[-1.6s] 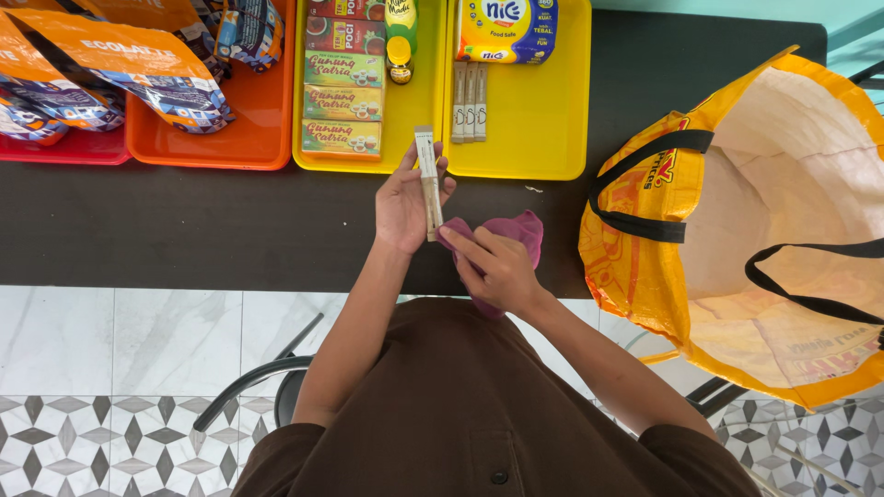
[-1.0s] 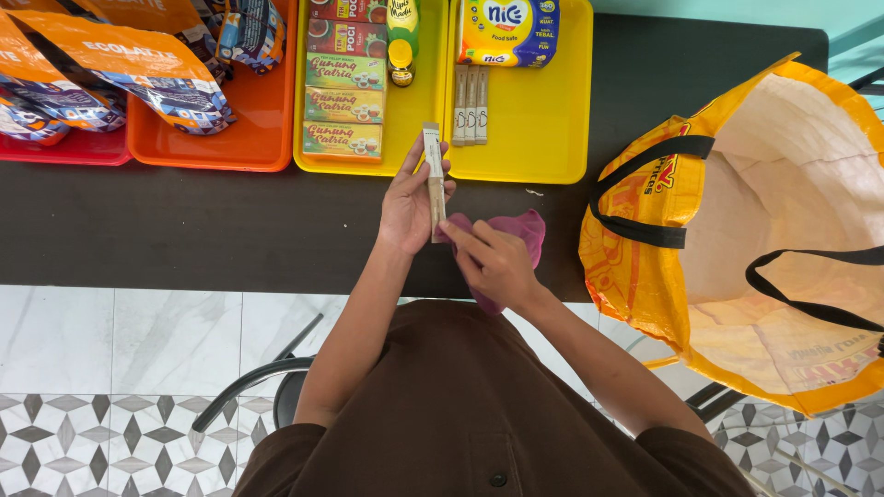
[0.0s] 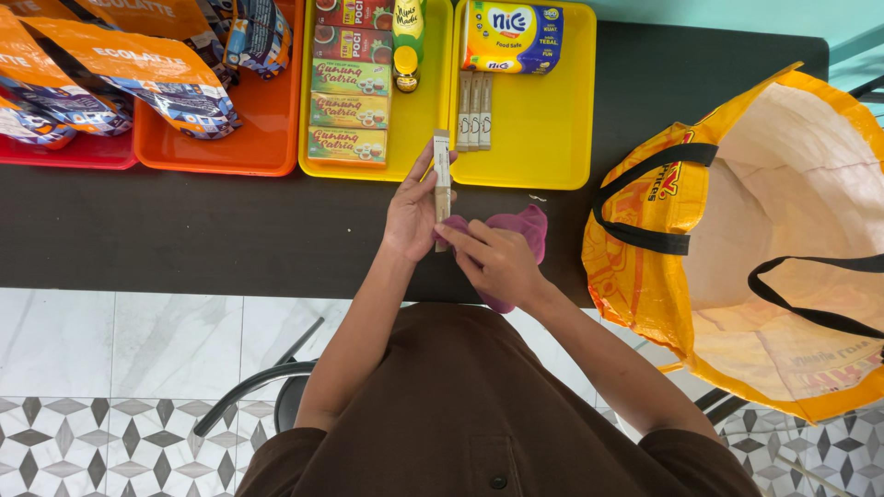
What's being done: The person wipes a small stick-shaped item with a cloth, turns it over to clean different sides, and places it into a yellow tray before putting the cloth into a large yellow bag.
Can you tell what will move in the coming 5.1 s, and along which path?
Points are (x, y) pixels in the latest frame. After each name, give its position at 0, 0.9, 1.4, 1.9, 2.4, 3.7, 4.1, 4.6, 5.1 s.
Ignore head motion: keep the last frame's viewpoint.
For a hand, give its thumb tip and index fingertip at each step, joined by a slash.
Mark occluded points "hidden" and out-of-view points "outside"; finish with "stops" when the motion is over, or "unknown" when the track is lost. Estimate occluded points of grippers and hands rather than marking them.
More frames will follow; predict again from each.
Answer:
brown and white stick sachet: (442, 191) (449, 195) (456, 198) (460, 205) (460, 210) (462, 234) (459, 239) (462, 238) (468, 227)
left hand: (432, 173)/(436, 140) (437, 179)/(442, 149) (452, 217)/(453, 168) (461, 235)/(462, 159) (461, 240)/(458, 159) (461, 261)/(454, 185) (459, 266)/(448, 189) (461, 266)/(452, 190) (468, 251)/(459, 175)
right hand: (460, 251)/(440, 227) (467, 228)/(450, 202) (466, 209)/(457, 185) (470, 194)/(468, 176) (472, 199)/(467, 182) (475, 195)/(472, 179) (471, 206)/(468, 187) (476, 199)/(474, 183) (477, 196)/(472, 181)

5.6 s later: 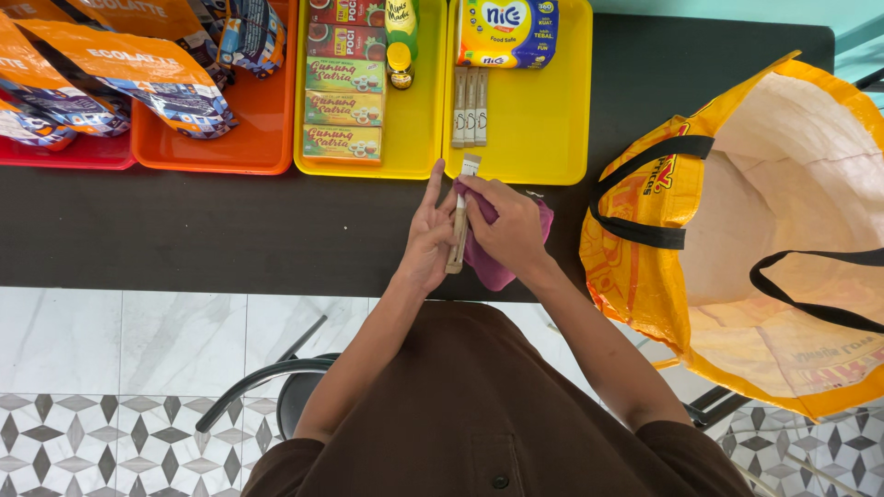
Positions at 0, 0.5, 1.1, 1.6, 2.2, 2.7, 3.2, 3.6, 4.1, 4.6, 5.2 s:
brown and white stick sachet: (461, 215) (441, 196) (433, 196) (441, 199) (442, 216) (445, 222) (441, 222) (437, 213) (429, 208) (420, 183) (451, 182)
purple cloth: (501, 237) (477, 278) (475, 266) (467, 256) (475, 231) (483, 231) (486, 232) (476, 247) (458, 283) (475, 260) (475, 235)
left hand: (456, 238)/(442, 162) (404, 193)/(407, 152) (425, 176)/(433, 163) (409, 178)/(447, 156) (435, 188)/(460, 171) (446, 195)/(458, 170) (426, 195)/(454, 172) (384, 176)/(452, 156) (394, 170)/(424, 147) (399, 158)/(400, 149) (429, 186)/(427, 188)
right hand: (468, 196)/(463, 178) (445, 242)/(437, 222) (476, 230)/(472, 210) (442, 214)/(447, 199) (457, 175)/(459, 160) (449, 191)/(452, 177) (448, 191)/(450, 175) (437, 209)/(439, 191) (432, 252)/(427, 237) (486, 218)/(484, 209) (459, 194)/(459, 176)

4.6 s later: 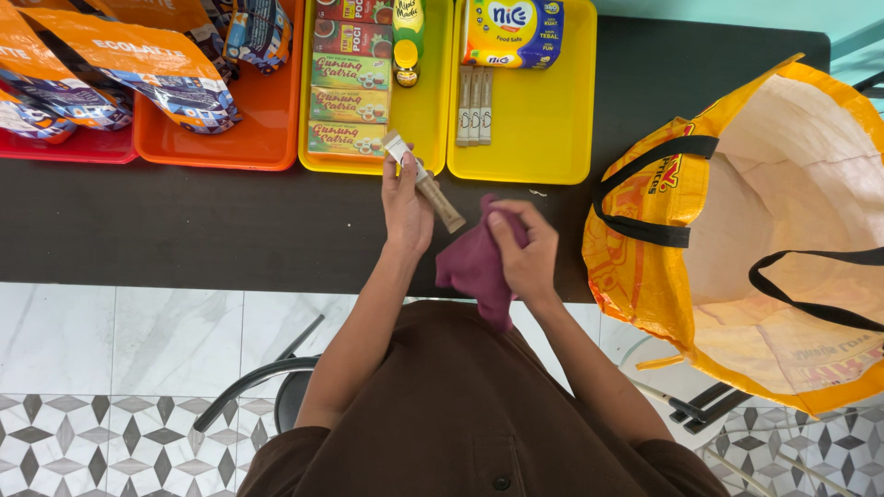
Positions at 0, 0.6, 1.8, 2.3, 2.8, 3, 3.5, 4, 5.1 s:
brown and white stick sachet: (425, 182) (458, 181) (462, 192) (470, 191) (471, 196) (470, 200) (454, 172) (473, 175) (496, 186)
purple cloth: (482, 260) (482, 234) (491, 238) (496, 239) (501, 239) (497, 237) (471, 252) stops
left hand: (405, 157)/(406, 147) (436, 185)/(434, 187) (438, 198)/(436, 201) (444, 197)/(443, 202) (447, 199)/(447, 204) (446, 201)/(447, 205) (431, 169)/(431, 168) (451, 146)/(467, 159) (465, 172)/(461, 138)
right hand: (494, 217)/(492, 209) (467, 194)/(468, 175) (488, 189)/(488, 173) (492, 192)/(492, 176) (512, 189)/(513, 174) (516, 186)/(519, 171) (476, 222)/(490, 214) (492, 202)/(495, 187) (509, 193)/(505, 187)

